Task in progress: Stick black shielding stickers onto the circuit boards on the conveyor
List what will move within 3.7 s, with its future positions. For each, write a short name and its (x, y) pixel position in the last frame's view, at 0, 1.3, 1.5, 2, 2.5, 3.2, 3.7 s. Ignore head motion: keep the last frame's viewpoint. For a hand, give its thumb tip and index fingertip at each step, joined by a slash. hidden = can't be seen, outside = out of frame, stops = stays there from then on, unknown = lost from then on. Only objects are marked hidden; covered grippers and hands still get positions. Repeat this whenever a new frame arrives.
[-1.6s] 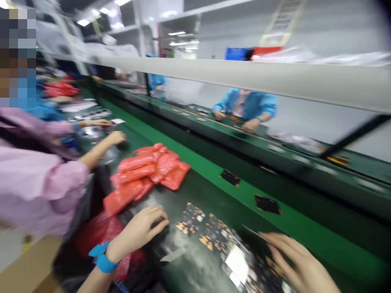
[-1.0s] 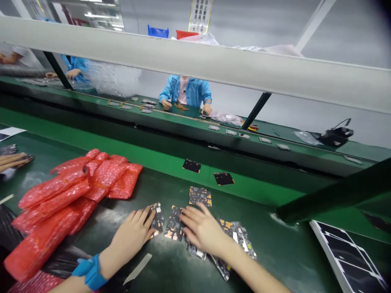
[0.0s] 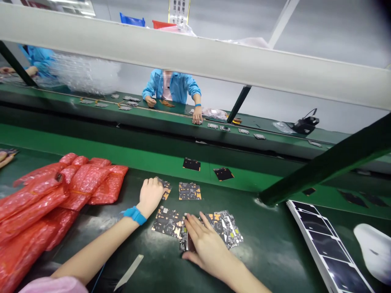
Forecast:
black and orange circuit board: (191, 237) (165, 250) (167, 259) (184, 269) (184, 268) (153, 237) (153, 236)
black and orange circuit board: hidden (226, 228) (226, 228) (222, 231) (209, 195) stops
black and orange circuit board: hidden hidden hidden (219, 249) (219, 249) (221, 249) (207, 251)
left hand: (165, 189)/(159, 188) (167, 268)/(173, 249) (170, 278)/(176, 255) outside/(193, 265) (184, 286)/(191, 262) (156, 253)/(160, 234) (155, 244)/(161, 232)
right hand: (181, 252)/(181, 224) (181, 237)/(180, 223) (190, 228)/(189, 211) (220, 211)/(223, 212) (215, 198)/(219, 197) (228, 256)/(207, 241) (216, 253)/(200, 245)

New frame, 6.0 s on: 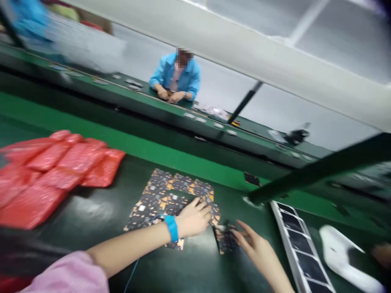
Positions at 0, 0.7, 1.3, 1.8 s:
black and orange circuit board: (227, 238) (205, 249) (202, 242) (202, 242)
white strip of black stickers: (301, 248) (301, 248) (312, 262) (309, 258)
left hand: (212, 223)/(212, 217) (197, 228)/(198, 211) (184, 236)/(189, 215) (189, 210)/(190, 190)
right hand: (240, 233)/(235, 227) (210, 269)/(199, 249) (296, 250)/(305, 250) (302, 259)/(299, 266)

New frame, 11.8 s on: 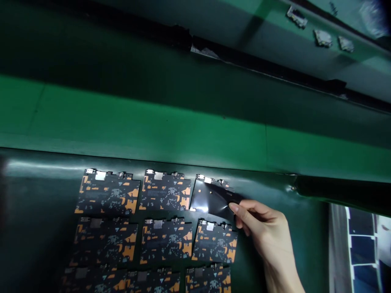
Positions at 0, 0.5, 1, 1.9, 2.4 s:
black and orange circuit board: (211, 195) (211, 195) (239, 140) hidden hidden
black shielding sticker: (215, 201) (220, 203) (243, 143) hidden hidden
right hand: (231, 204)/(234, 214) (227, 205)/(242, 198) (231, 167)/(236, 138) outside unknown

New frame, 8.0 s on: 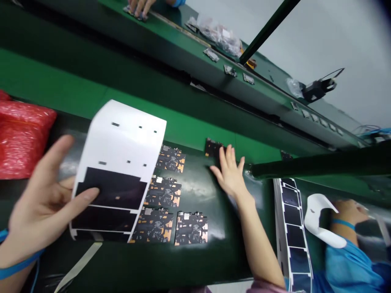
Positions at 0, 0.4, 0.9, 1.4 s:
black and orange circuit board: (215, 149) (247, 156) stops
white strip of black stickers: (116, 179) (157, 204) (168, 202) (160, 206)
black shielding sticker: (215, 149) (247, 156) stops
left hand: (101, 184)/(63, 140) (153, 214)/(149, 163) (157, 219)/(160, 224) (155, 226)/(164, 226)
right hand: (211, 168)/(220, 149) (157, 232)/(158, 207) (171, 221)/(162, 209) (172, 225)/(155, 227)

